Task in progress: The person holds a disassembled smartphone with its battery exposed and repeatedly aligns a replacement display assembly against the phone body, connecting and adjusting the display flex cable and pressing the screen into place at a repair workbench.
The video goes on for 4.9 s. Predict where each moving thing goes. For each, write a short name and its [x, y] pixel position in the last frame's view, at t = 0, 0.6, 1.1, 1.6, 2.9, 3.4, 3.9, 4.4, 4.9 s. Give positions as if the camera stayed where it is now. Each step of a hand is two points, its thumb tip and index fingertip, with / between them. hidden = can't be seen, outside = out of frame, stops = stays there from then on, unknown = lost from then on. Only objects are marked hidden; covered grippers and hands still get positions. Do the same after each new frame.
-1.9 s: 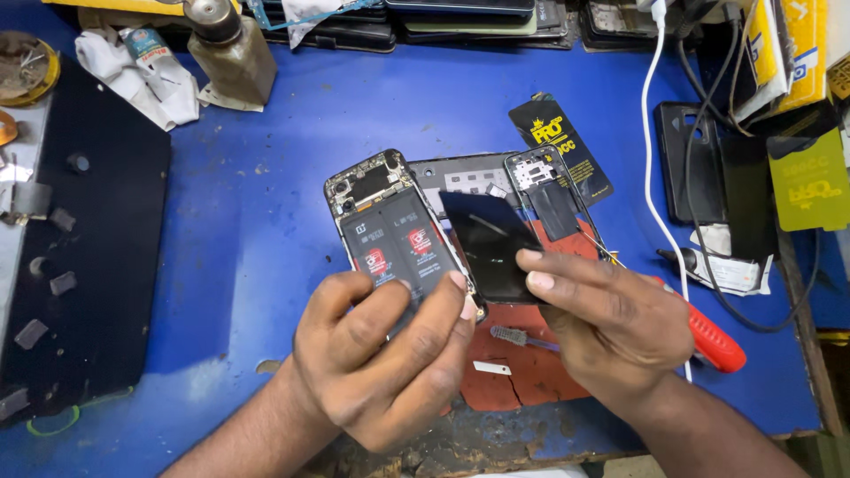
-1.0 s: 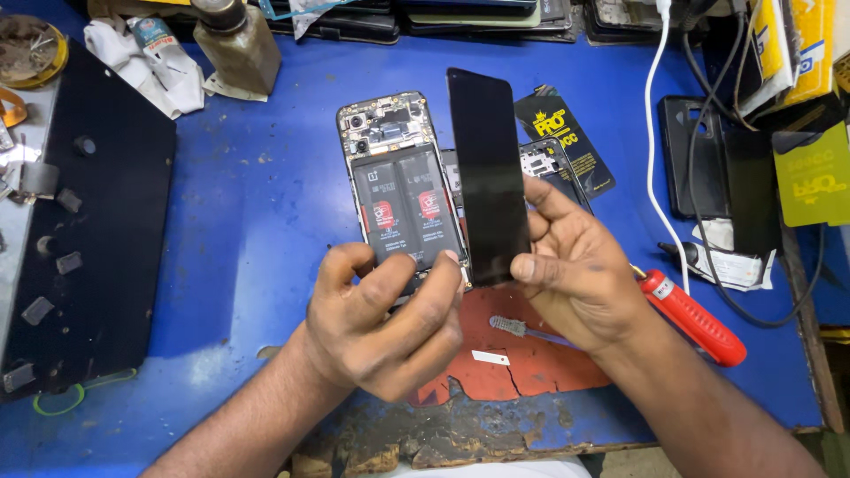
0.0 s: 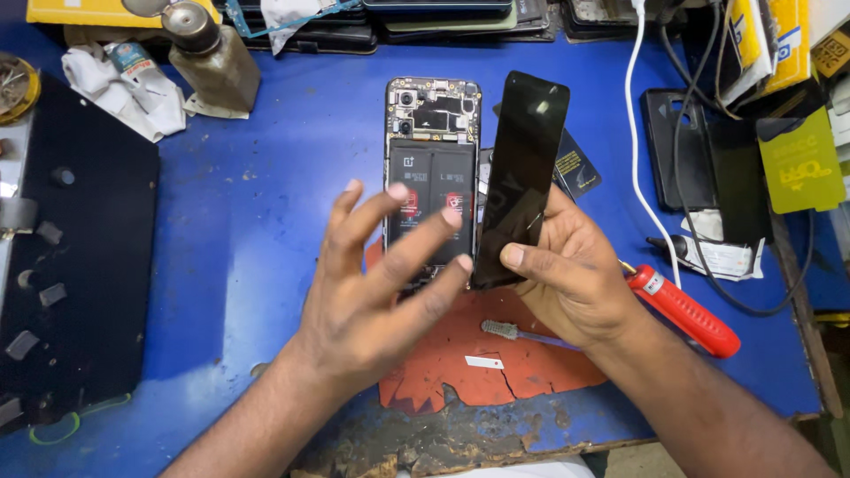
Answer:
opened smartphone body with exposed battery: [432, 185] [410, 197] [405, 195] [398, 193] [411, 191] [409, 192] [399, 187] [390, 184] [389, 188]
black phone display panel: [521, 179] [504, 190] [492, 187] [503, 187] [520, 188] [516, 187] [503, 179] [508, 179] [533, 183]
left hand: [442, 279]/[462, 260] [424, 251]/[412, 188] [414, 238]/[410, 221] [413, 237]/[406, 210] [443, 278]/[416, 210] [442, 276]/[416, 210] [435, 270]/[406, 211] [431, 263]/[398, 211] [423, 258]/[399, 208]
right hand: [509, 252]/[494, 173] [488, 260]/[483, 193] [474, 261]/[481, 177] [476, 265]/[487, 182] [492, 269]/[494, 208] [491, 271]/[492, 208] [484, 264]/[484, 195] [494, 253]/[491, 194] [510, 248]/[522, 204]

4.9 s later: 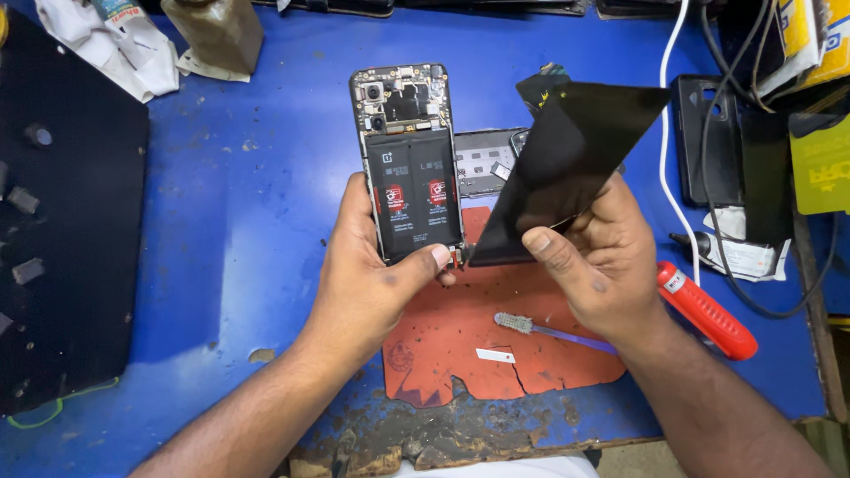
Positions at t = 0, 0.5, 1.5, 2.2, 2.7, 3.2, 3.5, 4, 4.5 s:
opened smartphone body with exposed battery: [408, 167] [380, 150] [384, 158] [409, 172] [418, 190] [423, 198] [424, 198] [408, 185] [404, 172]
black phone display panel: [564, 170] [603, 332] [614, 345] [569, 230] [551, 171] [521, 178] [521, 178] [529, 181] [528, 177]
left hand: [441, 246]/[417, 190] [423, 239]/[392, 166] [423, 241]/[389, 152] [432, 251]/[413, 181] [436, 258]/[421, 189] [438, 262]/[422, 195] [438, 261]/[422, 194] [428, 250]/[410, 189] [423, 249]/[404, 180]
right hand: [535, 239]/[550, 192] [533, 303]/[562, 265] [533, 316]/[565, 273] [540, 250]/[571, 228] [534, 241]/[547, 185] [518, 225]/[517, 184] [518, 225]/[518, 183] [516, 233]/[513, 193] [504, 247]/[513, 161]

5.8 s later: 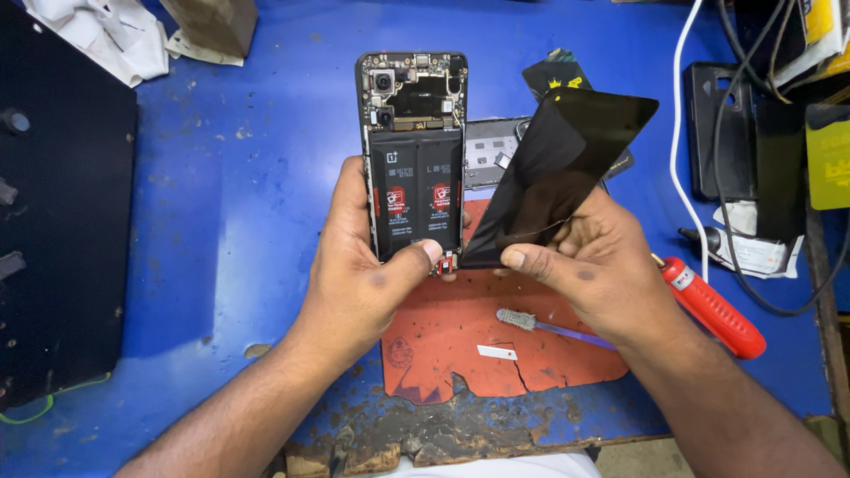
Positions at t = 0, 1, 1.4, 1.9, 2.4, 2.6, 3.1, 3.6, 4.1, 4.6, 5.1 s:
opened smartphone body with exposed battery: [414, 162] [404, 215] [378, 206] [371, 203] [386, 201] [391, 206] [401, 215] stops
black phone display panel: [558, 175] [499, 198] [470, 178] [461, 163] [467, 156] [474, 147] [474, 151] [468, 167] [466, 167] [460, 176] [456, 166]
left hand: [432, 244]/[414, 173] [451, 246]/[422, 194] [437, 230]/[401, 194] [431, 220]/[392, 184] [425, 213]/[403, 183] [409, 201]/[382, 159] [396, 200]/[371, 165] [385, 192]/[376, 172] [383, 188]/[373, 173] [376, 190]/[375, 175] [372, 186]/[358, 175]
right hand: [512, 252]/[517, 208] [505, 272]/[491, 210] [501, 269]/[495, 191] [488, 257]/[484, 203] [486, 265]/[496, 185] [489, 260]/[503, 179] [492, 256]/[509, 180] [487, 264]/[517, 198] [489, 264]/[514, 200] [488, 267]/[518, 207] [486, 263]/[511, 199]

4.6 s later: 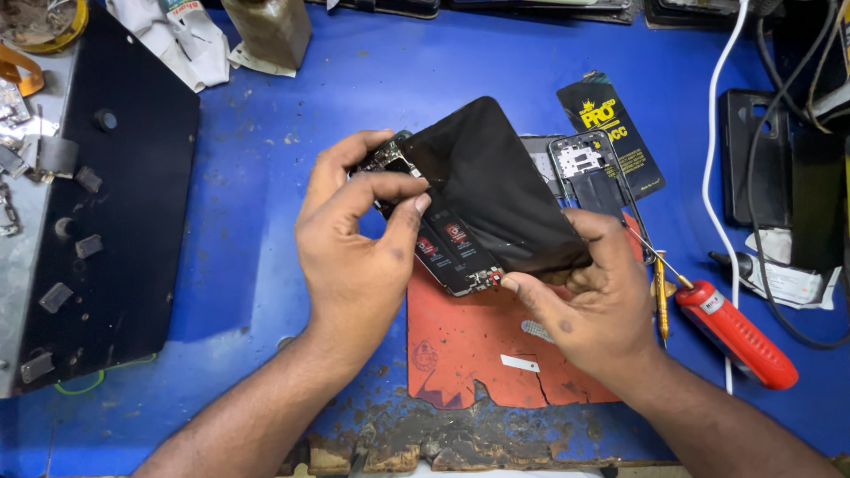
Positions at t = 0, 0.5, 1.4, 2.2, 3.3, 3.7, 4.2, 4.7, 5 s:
opened smartphone body with exposed battery: [430, 219] [435, 222] [427, 246] [457, 199] [446, 224] [448, 208] stops
black phone display panel: [494, 190] [490, 181] [472, 192] [529, 135] [504, 176] [532, 162] stops
left hand: [416, 200]/[417, 185] [412, 195]/[401, 184] [407, 208]/[396, 168] [418, 217]/[392, 95] [414, 233]/[413, 125] [420, 229]/[413, 114] [412, 230]/[418, 107] stops
right hand: [517, 280]/[550, 222] [515, 276]/[543, 215] [516, 279]/[530, 215] [554, 239]/[568, 170] [548, 250]/[530, 229] [555, 245]/[545, 231] [559, 242]/[547, 225] stops

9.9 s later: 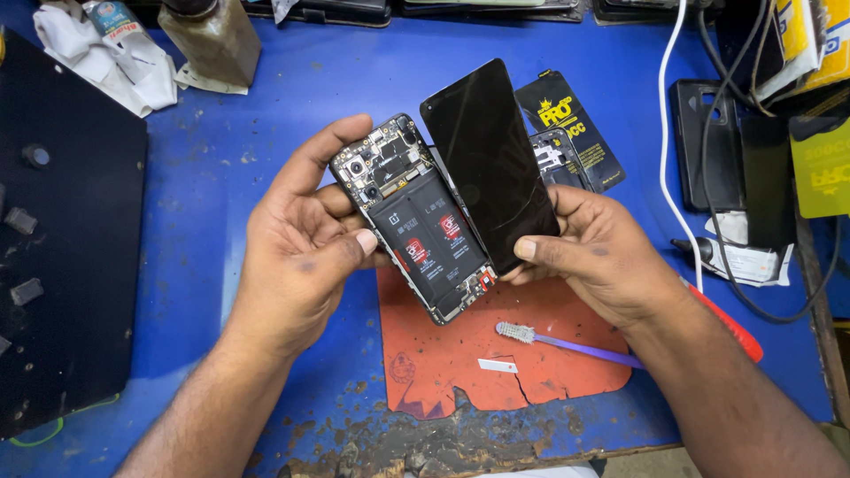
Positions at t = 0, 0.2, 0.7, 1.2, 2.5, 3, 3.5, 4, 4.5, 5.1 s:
opened smartphone body with exposed battery: [413, 219] [413, 219] [412, 219] [413, 219] [409, 215] [415, 182] [399, 181] [399, 179] [391, 174] [389, 176]
black phone display panel: [489, 166] [489, 166] [489, 165] [490, 165] [482, 171] [488, 157] [490, 161] [503, 161] [522, 169] [523, 172]
left hand: [374, 235]/[359, 120] [374, 237]/[358, 120] [372, 237]/[357, 120] [373, 237]/[358, 120] [377, 235]/[347, 120] [449, 269]/[424, 180] [446, 268]/[428, 230] [446, 263]/[426, 216] [443, 264]/[423, 211] [442, 265]/[417, 213]
right hand: [521, 243]/[512, 229] [522, 243]/[513, 228] [522, 243]/[512, 228] [523, 243]/[512, 229] [513, 246]/[503, 229] [504, 237]/[496, 217] [497, 248]/[488, 215] [506, 242]/[494, 218] [505, 244]/[493, 227] [504, 246]/[492, 227]

